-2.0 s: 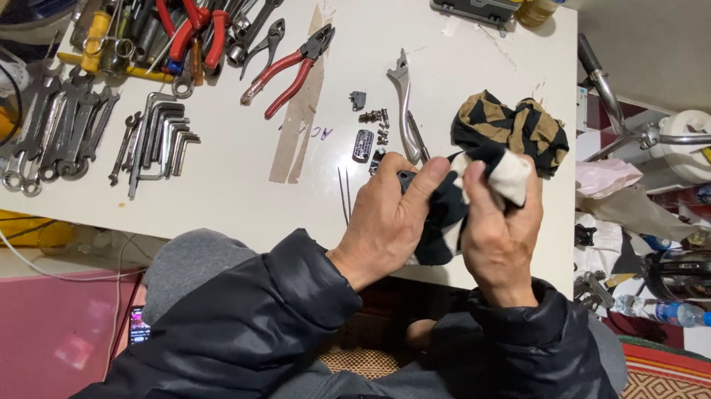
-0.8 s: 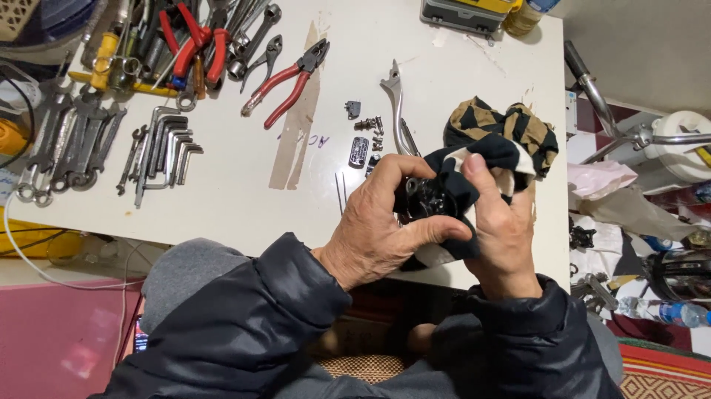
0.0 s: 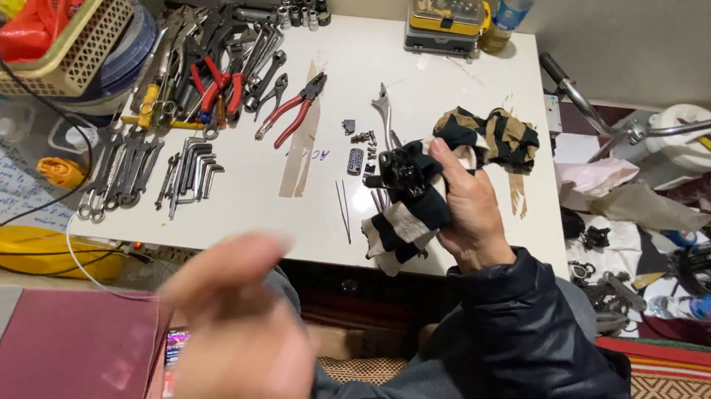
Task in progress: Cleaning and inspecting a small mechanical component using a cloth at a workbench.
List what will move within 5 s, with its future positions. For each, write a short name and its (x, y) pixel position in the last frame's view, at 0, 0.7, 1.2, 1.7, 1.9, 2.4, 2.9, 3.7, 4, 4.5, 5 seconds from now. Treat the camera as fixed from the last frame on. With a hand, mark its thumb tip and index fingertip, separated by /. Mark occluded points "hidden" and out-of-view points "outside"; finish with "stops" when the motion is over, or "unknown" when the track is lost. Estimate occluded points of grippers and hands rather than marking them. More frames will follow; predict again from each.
black brake master cylinder body: (400, 173) (401, 185) (402, 180) (395, 163) (392, 155) (417, 138) (378, 174) (369, 193) (372, 197) (376, 187) (383, 199)
black and white striped cloth: (420, 205) (418, 216) (419, 210) (421, 197) (422, 189) (435, 183) (453, 161) (422, 168) (414, 178) (414, 163) (412, 172)
right hand: (434, 141)/(423, 146) (431, 151)/(422, 162) (436, 149)/(426, 153) (435, 149)/(422, 156) (429, 148)/(416, 153) (438, 149)/(430, 147) (453, 140)/(440, 125) (413, 148)/(414, 141) (400, 162)/(407, 153) (393, 180)/(403, 145) (413, 159)/(403, 149)

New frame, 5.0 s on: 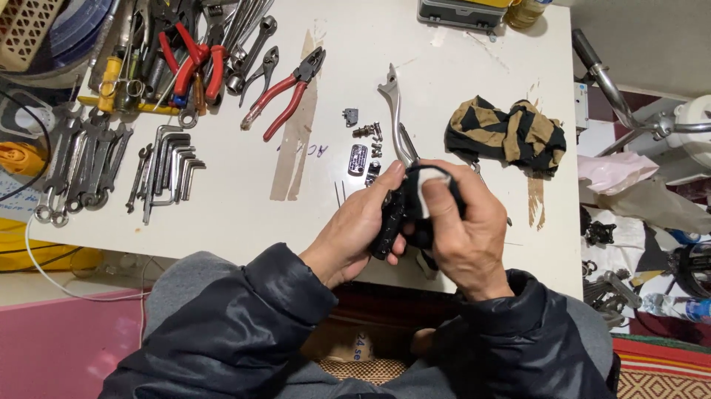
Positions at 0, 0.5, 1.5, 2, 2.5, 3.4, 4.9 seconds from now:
black brake master cylinder body: (391, 222) (389, 221) (400, 194) (406, 201) (406, 202) (406, 201) (399, 193)
black and white striped cloth: (430, 197) (415, 203) (445, 199) (440, 205) (441, 204) (445, 208) (436, 214)
left hand: (402, 162)/(417, 205) (394, 151)/(405, 201) (434, 200)/(411, 194) (438, 224)/(413, 197) (440, 233)/(409, 199) (436, 236)/(405, 191) (431, 221)/(405, 185)
right hand: (432, 182)/(419, 165) (412, 195)/(408, 163) (455, 172)/(439, 157) (452, 161)/(433, 160) (441, 162)/(429, 163) (443, 176)/(437, 168) (431, 200)/(433, 164)

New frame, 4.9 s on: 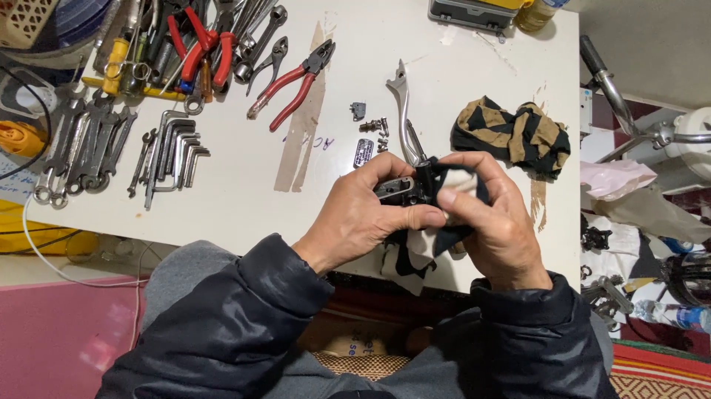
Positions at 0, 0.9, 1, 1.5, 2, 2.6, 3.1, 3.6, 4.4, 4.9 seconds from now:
black brake master cylinder body: (409, 188) (414, 199) (413, 193) (417, 191) (404, 175) (407, 181) (407, 182) (411, 167) (407, 186) (403, 176)
black and white striped cloth: (444, 211) (453, 212) (455, 211) (459, 215) (453, 211) (465, 197) (468, 201) (453, 212) (463, 193) (448, 201)
left hand: (440, 217)/(414, 181) (437, 236)/(421, 184) (436, 232)/(416, 176) (435, 232)/(419, 177) (428, 196)/(403, 154) (434, 213)/(406, 153) (434, 211)/(402, 151) (434, 198)/(397, 141) (404, 161)/(413, 163) (405, 154)/(400, 161)
right hand: (441, 197)/(444, 161) (456, 193)/(456, 161) (457, 192)/(456, 162) (458, 195)/(456, 164) (485, 171)/(475, 152) (446, 200)/(455, 156) (447, 202)/(455, 174) (449, 196)/(463, 167) (458, 183)/(467, 159) (458, 183)/(459, 157)

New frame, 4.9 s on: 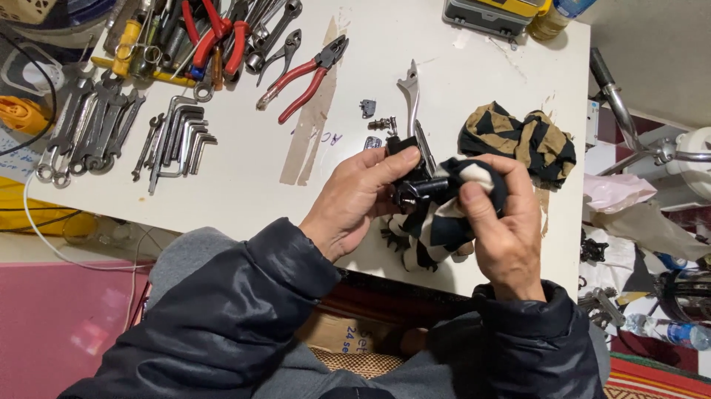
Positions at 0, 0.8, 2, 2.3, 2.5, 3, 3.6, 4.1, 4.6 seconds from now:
black brake master cylinder body: (413, 175) (422, 177) (431, 196) (432, 198) (444, 206) (438, 205) (438, 204) (443, 203) (423, 186)
black and white striped cloth: (458, 203) (480, 190) (476, 186) (475, 186) (478, 182) (471, 202) (465, 198) (475, 171) (469, 189)
left hand: (418, 153)/(411, 160) (418, 154)/(422, 159) (432, 172)/(433, 172) (439, 175)/(439, 174) (451, 194)/(452, 180) (443, 191)/(445, 185) (444, 193)/(446, 178) (456, 198)/(454, 167) (438, 179)/(436, 164)
right hand: (469, 185)/(471, 159) (553, 168)/(520, 151) (461, 212)/(482, 144) (466, 213)/(488, 168) (468, 196)/(488, 163) (498, 185)/(501, 160) (467, 202)/(480, 165) (471, 199)/(487, 167) (519, 190)/(516, 170)

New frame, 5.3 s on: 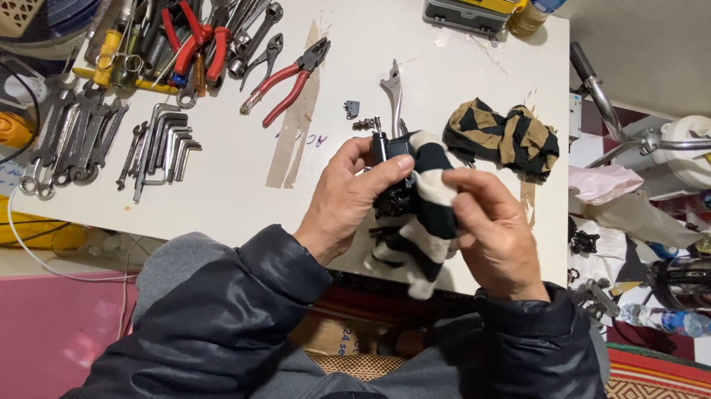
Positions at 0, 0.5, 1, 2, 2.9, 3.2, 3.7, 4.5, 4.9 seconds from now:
black brake master cylinder body: (392, 172) (401, 166) (407, 183) (400, 214) (403, 215) (402, 233) (385, 224) (382, 224) (375, 186)
black and white striped cloth: (427, 205) (430, 212) (416, 246) (437, 198) (449, 193) (443, 220) (416, 192) (411, 194) (504, 177)
left hand: (406, 162)/(389, 148) (422, 182)/(391, 141) (433, 195)/(417, 153) (405, 160)/(418, 175) (411, 153)/(424, 184) (405, 170)/(409, 206) (397, 142)/(416, 184) (391, 148)/(410, 189) (366, 132)/(388, 162)
right hand: (454, 204)/(449, 181) (431, 215)/(443, 180) (428, 206)/(425, 184) (425, 191)/(440, 161) (474, 175)/(466, 150) (450, 189)/(447, 170) (404, 218)/(411, 180) (412, 214)/(422, 176) (533, 151)/(542, 138)

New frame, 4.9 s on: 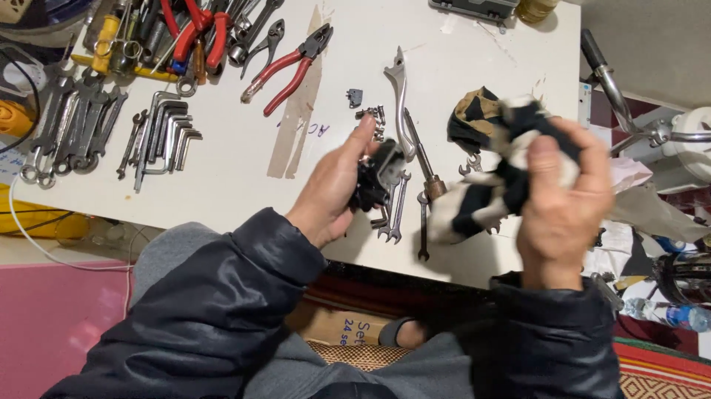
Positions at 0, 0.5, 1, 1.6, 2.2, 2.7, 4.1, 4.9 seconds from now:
black brake master cylinder body: (378, 175) (321, 111) (298, 119) (309, 138) (298, 146) (312, 160) hidden (280, 155)
black and white striped cloth: (511, 166) (519, 202) (471, 195) (440, 190) stops
black reservoir cap with white lettering: (358, 142) (358, 142) (358, 142) (358, 142) (358, 142) (356, 141) (406, 163) (384, 160)
left hand: (369, 119)/(392, 151) (345, 112)/(326, 85) (286, 65)/(312, 90) (308, 94)/(316, 106) (299, 98)/(311, 124) (334, 173)/(302, 146) (334, 129)/(321, 117) (374, 145)/(392, 141)
right hand: (542, 139)/(552, 126) (500, 151)/(507, 129) (463, 161)/(476, 137) (383, 206)/(392, 201) (372, 185)/(375, 177) (358, 157)/(361, 134) (395, 185)/(427, 119) (398, 197)/(424, 135)

